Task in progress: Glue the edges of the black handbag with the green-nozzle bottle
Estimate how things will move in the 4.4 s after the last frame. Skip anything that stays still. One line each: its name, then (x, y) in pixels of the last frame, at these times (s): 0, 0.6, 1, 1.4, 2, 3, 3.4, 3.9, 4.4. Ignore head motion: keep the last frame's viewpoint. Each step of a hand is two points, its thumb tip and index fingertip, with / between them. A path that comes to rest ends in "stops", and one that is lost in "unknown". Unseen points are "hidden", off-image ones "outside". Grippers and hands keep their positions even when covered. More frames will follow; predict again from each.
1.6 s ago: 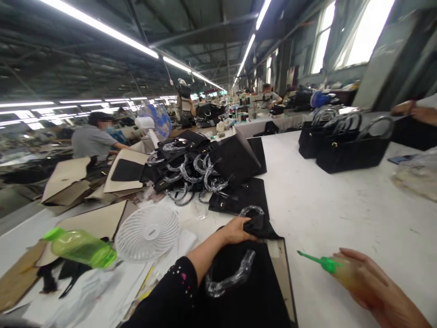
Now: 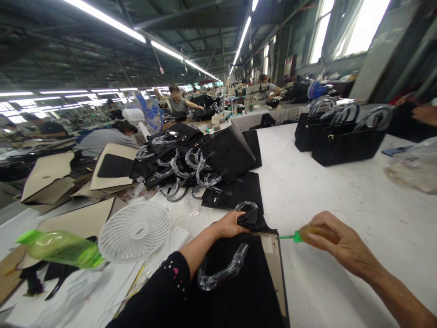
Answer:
glue bottle with green nozzle: (315, 235) (316, 237) (317, 239) (319, 239) (321, 252) (324, 259) (331, 279) (331, 279) (334, 300)
right hand: (307, 232)/(309, 231) (310, 234)/(311, 232) (314, 238)/(314, 235) (317, 239)/(318, 233) (318, 250)/(320, 245) (325, 264)/(326, 257) (324, 277)/(324, 272) (332, 287)/(333, 280) (330, 299)/(329, 296)

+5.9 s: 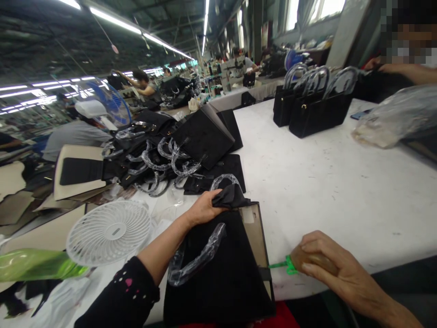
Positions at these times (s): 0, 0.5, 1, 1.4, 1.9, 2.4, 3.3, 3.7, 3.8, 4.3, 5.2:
glue bottle with green nozzle: (309, 261) (301, 234) (302, 228) (300, 230) (300, 227) (302, 237) (304, 243) (302, 239) (302, 233) (304, 245) (305, 244)
black handbag with plastic-wrapped handles: (222, 260) (223, 230) (223, 239) (224, 236) (224, 231) (225, 232) (225, 235) (225, 236) (225, 236) (225, 235) (225, 245)
left hand: (229, 210)/(226, 204) (218, 210)/(228, 208) (217, 218)/(231, 216) (220, 213)/(236, 208) (224, 206)/(238, 200) (223, 207)/(236, 202) (222, 210)/(234, 207) (222, 212)/(233, 210) (221, 214)/(233, 211) (222, 212)/(233, 210) (221, 225)/(231, 225)
right hand: (305, 262)/(303, 260) (296, 237)/(297, 232) (297, 231)/(299, 227) (296, 226)/(300, 225) (296, 226)/(299, 224) (295, 233)/(298, 231) (297, 239)/(300, 239) (298, 238)/(300, 236) (301, 234)/(303, 231) (300, 243)/(303, 242) (303, 247)/(306, 244)

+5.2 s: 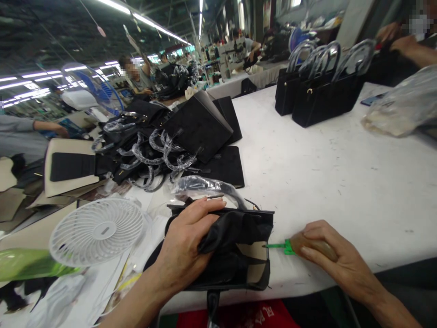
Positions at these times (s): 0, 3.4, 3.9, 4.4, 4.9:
glue bottle with green nozzle: (309, 245) (326, 289) (326, 294) (329, 300) (332, 299)
black handbag with plastic-wrapped handles: (218, 251) (226, 285) (225, 288) stops
left hand: (214, 227)/(226, 227) (201, 272)/(221, 259) (212, 273)/(223, 255) (217, 280)/(233, 269) (220, 284)/(231, 257)
right hand: (306, 248)/(309, 245) (325, 289)/(327, 284) (322, 299)/(323, 295) (321, 296)/(320, 288) (325, 296)/(326, 288)

